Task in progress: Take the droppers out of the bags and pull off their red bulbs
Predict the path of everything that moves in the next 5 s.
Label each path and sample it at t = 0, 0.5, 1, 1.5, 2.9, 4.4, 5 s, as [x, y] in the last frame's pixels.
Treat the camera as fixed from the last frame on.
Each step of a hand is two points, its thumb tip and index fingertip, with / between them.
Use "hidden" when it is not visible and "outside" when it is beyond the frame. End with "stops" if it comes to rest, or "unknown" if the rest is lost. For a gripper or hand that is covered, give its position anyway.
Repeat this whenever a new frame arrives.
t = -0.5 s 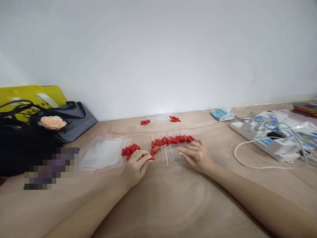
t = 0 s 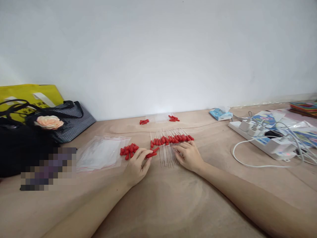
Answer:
dropper with red bulb: [151, 155] [160, 155] hidden hidden hidden hidden hidden
dropper with red bulb: hidden hidden hidden [159, 139] [164, 159] [134, 145] hidden
left hand: [150, 157]/[153, 153] [157, 159]/[157, 159] [158, 144]/[157, 145] [165, 141]/[160, 143] [163, 161]/[166, 157] [133, 147]/[137, 141] [143, 151]/[141, 152]
right hand: [175, 151]/[172, 149] [170, 159]/[169, 148] [185, 150]/[183, 149] [187, 147]/[185, 146] [171, 158]/[167, 157] [184, 148]/[179, 145] [176, 154]/[176, 151]

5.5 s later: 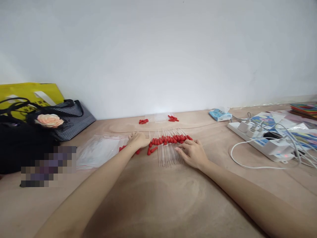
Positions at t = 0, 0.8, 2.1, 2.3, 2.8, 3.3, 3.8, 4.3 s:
dropper with red bulb: [150, 142] [152, 156] [158, 162] [157, 163] [151, 157] [148, 153] [154, 156] hidden
left hand: [151, 139]/[146, 142] [151, 158]/[151, 158] [153, 162]/[157, 163] [154, 162]/[157, 164] [148, 158]/[151, 157] [147, 155]/[151, 151] [149, 159]/[153, 157] [165, 151]/[164, 147]
right hand: [177, 148]/[178, 149] [176, 151]/[174, 142] [167, 162]/[162, 162] [168, 162]/[163, 163] [177, 150]/[172, 146] [171, 151]/[168, 152] [161, 165]/[162, 151] [182, 148]/[181, 147]

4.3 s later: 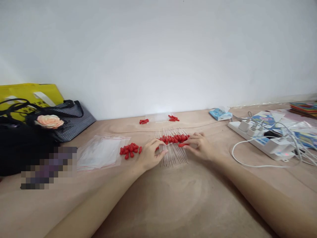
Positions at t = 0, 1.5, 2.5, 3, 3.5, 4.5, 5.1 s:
dropper with red bulb: hidden [159, 159] [161, 165] [159, 168] [133, 148] hidden hidden
dropper with red bulb: hidden hidden hidden hidden hidden [154, 141] [161, 139]
left hand: [167, 151]/[166, 146] [152, 161]/[156, 159] [158, 166]/[158, 167] [156, 167]/[156, 171] [133, 155]/[137, 148] [128, 160]/[126, 161] [165, 143]/[161, 143]
right hand: [184, 148]/[182, 147] [168, 161]/[164, 154] [167, 164]/[166, 166] [168, 165]/[166, 167] [175, 158]/[168, 152] [167, 156]/[170, 150] [182, 148]/[182, 151]

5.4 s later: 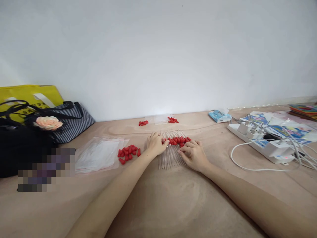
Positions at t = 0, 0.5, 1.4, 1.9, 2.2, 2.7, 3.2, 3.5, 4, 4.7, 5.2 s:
dropper with red bulb: [163, 140] [153, 155] [159, 164] [160, 165] [158, 165] [117, 147] hidden hidden hidden hidden hidden
dropper with red bulb: hidden hidden hidden hidden hidden [152, 143] [152, 143] [152, 143] [154, 143] [155, 157] [157, 164]
left hand: [169, 141]/[164, 144] [151, 156]/[151, 156] [158, 166]/[162, 161] [158, 167]/[161, 166] [153, 165]/[158, 166] [119, 150]/[122, 145] [126, 151]/[117, 156] [141, 155]/[139, 156] [153, 144]/[152, 143] [150, 160]/[151, 161] [158, 167]/[161, 158]
right hand: [180, 151]/[179, 153] [176, 153]/[174, 141] [165, 165]/[160, 162] [169, 164]/[164, 164] [172, 162]/[168, 163] [181, 151]/[175, 145] [178, 152]/[175, 151] [172, 158]/[173, 153] [181, 149]/[180, 150] [173, 158]/[170, 146] [168, 162]/[166, 161]

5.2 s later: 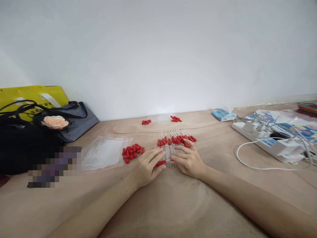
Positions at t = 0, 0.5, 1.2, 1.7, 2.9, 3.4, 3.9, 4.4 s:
dropper with red bulb: [162, 163] [163, 164] [138, 148] hidden hidden hidden hidden hidden
dropper with red bulb: hidden hidden [159, 142] [159, 142] [160, 141] [152, 143] [158, 160] [159, 163]
left hand: [163, 165]/[165, 156] [162, 166]/[164, 164] [136, 152]/[140, 145] [131, 151]/[125, 149] [159, 139]/[156, 144] [150, 144]/[149, 146] [156, 162]/[154, 164] [158, 166]/[161, 164]
right hand: [172, 160]/[170, 160] [172, 164]/[168, 164] [184, 148]/[178, 144] [182, 150]/[178, 148] [187, 145]/[186, 149] [185, 147]/[183, 140] [167, 164]/[163, 158] [167, 164]/[164, 163]

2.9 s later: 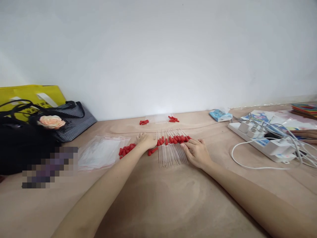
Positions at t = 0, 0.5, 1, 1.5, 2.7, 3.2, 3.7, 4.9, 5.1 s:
dropper with red bulb: [158, 141] [149, 143] [154, 160] [155, 163] [136, 150] hidden hidden hidden hidden
left hand: [157, 139]/[153, 144] [147, 144]/[146, 146] [152, 162]/[151, 164] [155, 165]/[158, 164] [137, 153]/[139, 148] [151, 150]/[149, 150] [149, 150]/[146, 151] [166, 141]/[158, 143] [167, 143]/[159, 143]
right hand: [183, 145]/[183, 149] [181, 147]/[179, 140] [163, 163]/[160, 157] [163, 163]/[160, 163] [167, 154]/[163, 153] [157, 157]/[158, 159] [150, 167]/[154, 156] [181, 146]/[181, 149] [178, 156]/[178, 150]

